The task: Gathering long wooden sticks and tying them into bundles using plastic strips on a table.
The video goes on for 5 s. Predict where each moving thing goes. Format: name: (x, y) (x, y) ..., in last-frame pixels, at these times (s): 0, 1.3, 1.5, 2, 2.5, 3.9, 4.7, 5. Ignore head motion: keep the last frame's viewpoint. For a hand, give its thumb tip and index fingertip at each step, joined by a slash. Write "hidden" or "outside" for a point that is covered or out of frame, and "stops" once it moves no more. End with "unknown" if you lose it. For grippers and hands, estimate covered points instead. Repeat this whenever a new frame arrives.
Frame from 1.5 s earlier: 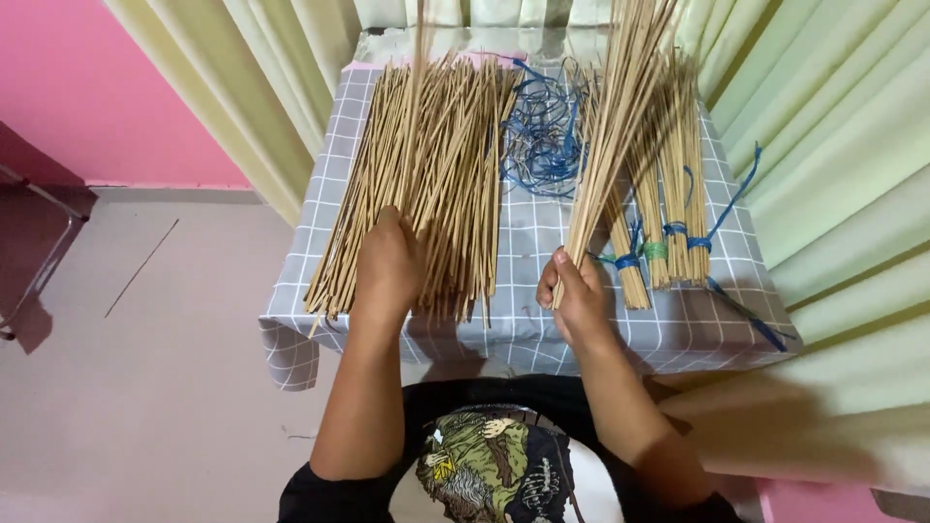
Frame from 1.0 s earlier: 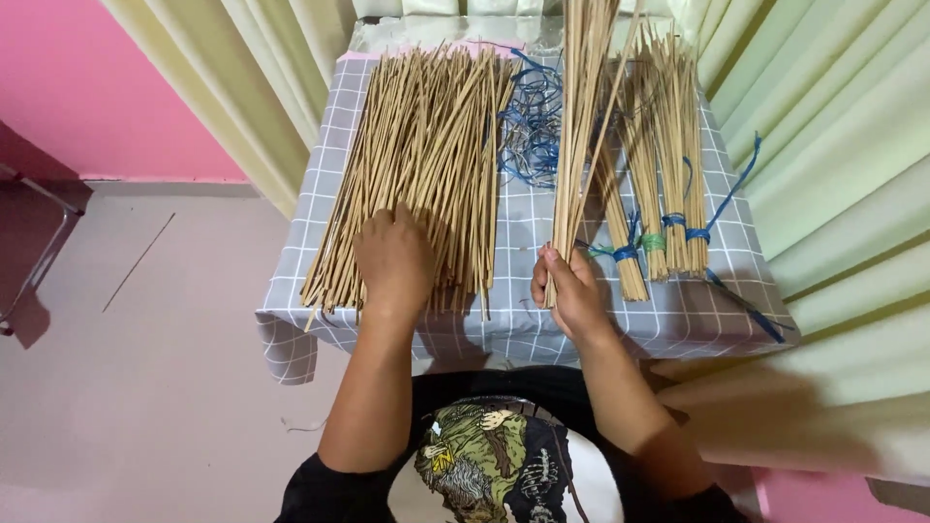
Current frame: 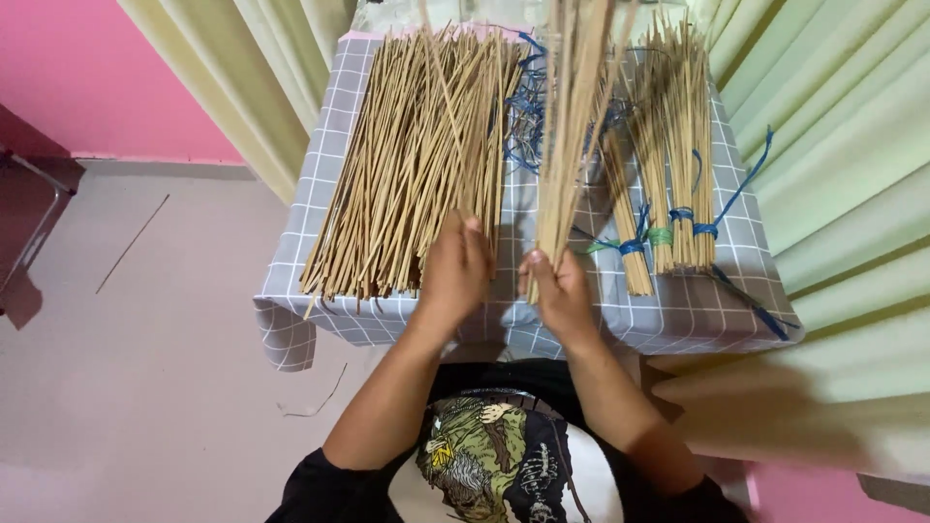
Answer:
bunch of loose wooden sticks: (567, 145) (554, 160) (558, 158) (605, 148) (638, 135) (660, 115) (630, 113) (628, 116)
left hand: (473, 225)/(485, 237) (521, 251)/(528, 264) (521, 249)/(526, 254) (506, 236)/(513, 227) (393, 185)/(383, 189) (454, 232)/(471, 234) (333, 222)/(324, 223) (328, 207)/(312, 209)
right hand: (537, 249)/(528, 260) (531, 261)/(515, 278) (528, 254)/(517, 277) (544, 256)/(536, 270) (574, 242)/(559, 241) (566, 238)/(549, 256) stops

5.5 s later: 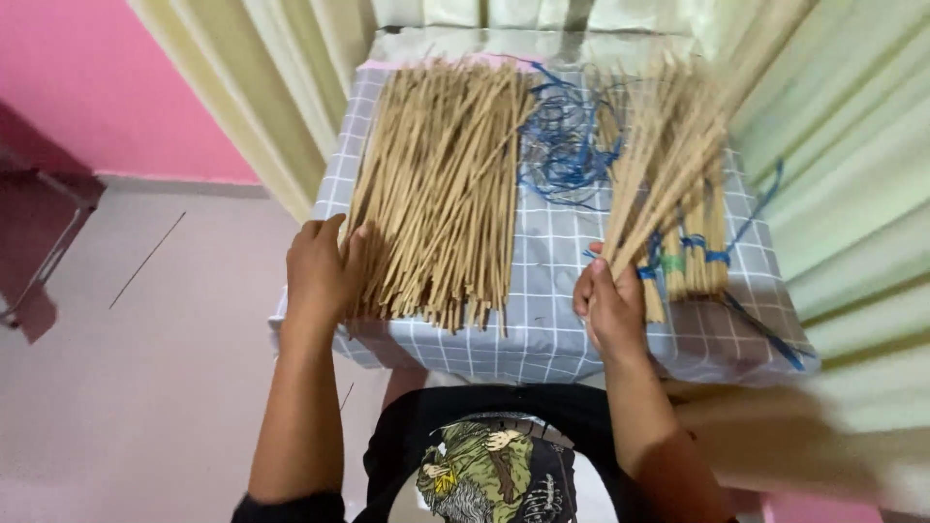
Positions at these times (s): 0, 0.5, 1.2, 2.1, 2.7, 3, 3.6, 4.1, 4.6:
bunch of loose wooden sticks: (671, 153) (601, 175) (643, 144) (563, 156) (572, 142) (617, 132) (603, 140) (593, 152) (513, 169)
left hand: (365, 237)/(348, 223) (540, 283)/(547, 286) (370, 232)/(369, 223) (554, 303)/(561, 298) (468, 261)/(488, 273) (366, 226)/(367, 221) (404, 243)/(404, 238) (527, 302)/(528, 282) (519, 292)/(538, 299)
right hand: (603, 259)/(593, 248) (546, 301)/(535, 322) (594, 260)/(580, 264) (545, 296)/(529, 305) (555, 293)/(540, 299) (595, 265)/(583, 257) (599, 265)/(586, 263) (587, 281)/(574, 276) (528, 315)/(507, 295)

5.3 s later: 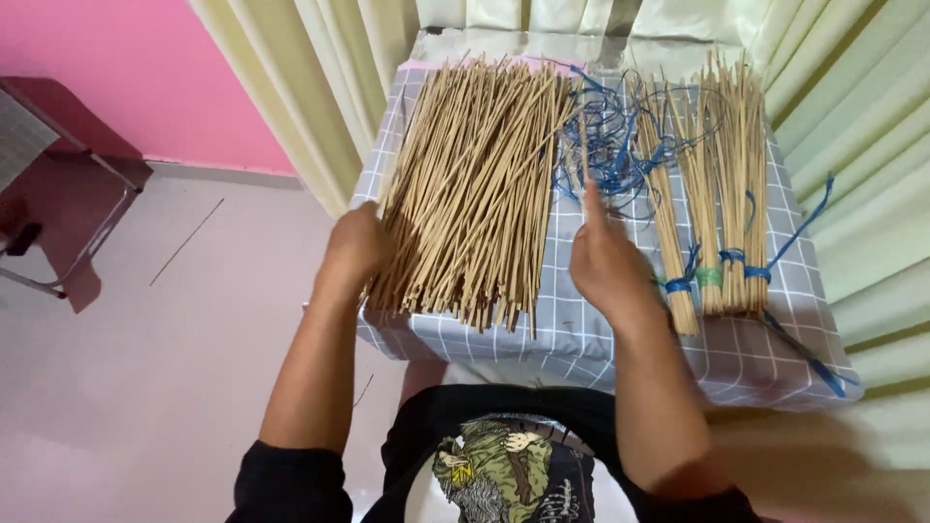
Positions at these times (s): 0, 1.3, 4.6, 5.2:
stick bundle tied with blue strip: (663, 215) (663, 215) (910, 166) (415, 167)
left hand: (382, 236)/(373, 220) (410, 205)/(389, 190) (653, 349)/(673, 328) (503, 286)/(493, 280)
right hand: (575, 244)/(585, 185) (673, 307)/(719, 267) outside (650, 216)/(645, 202)

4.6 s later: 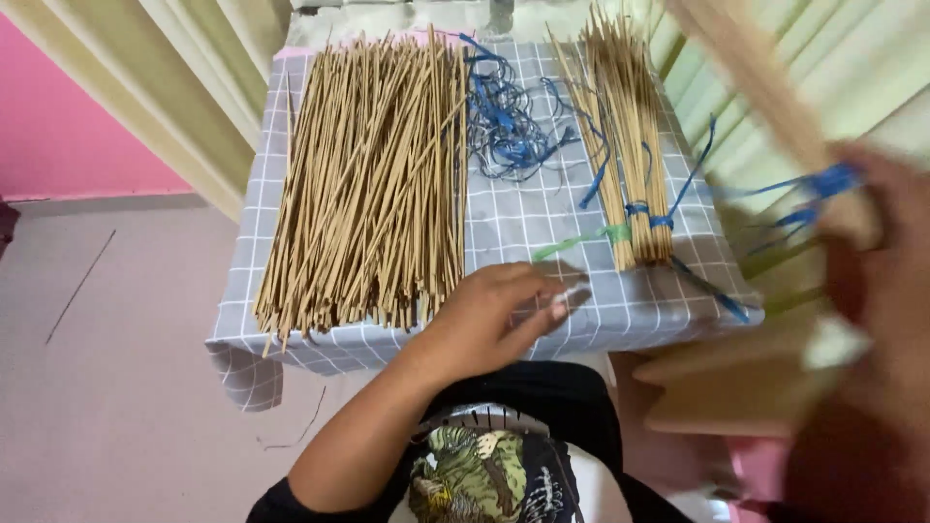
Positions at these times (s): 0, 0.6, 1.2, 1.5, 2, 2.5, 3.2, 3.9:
stick bundle tied with blue strip: (763, 87) (276, 162) (269, 166) (310, 175) (331, 170) (335, 174) (339, 172) (325, 171)
tangle of blue plastic strips: (507, 119) (507, 119) (476, 106) (496, 113) stops
left hand: (555, 316)/(572, 289) (400, 278)/(392, 272) (388, 315)/(390, 303) (403, 314)/(404, 302) (414, 317)/(414, 292) (413, 320)/(416, 301) (412, 316)/(411, 306) (410, 322)/(413, 310)
right hand: (828, 233)/(839, 156) (541, 175)/(538, 159) (465, 114)/(493, 96) (527, 131)/(570, 113) (503, 169)/(552, 145) (490, 147)/(513, 116) (596, 180)/(588, 179) (514, 95)/(493, 22)

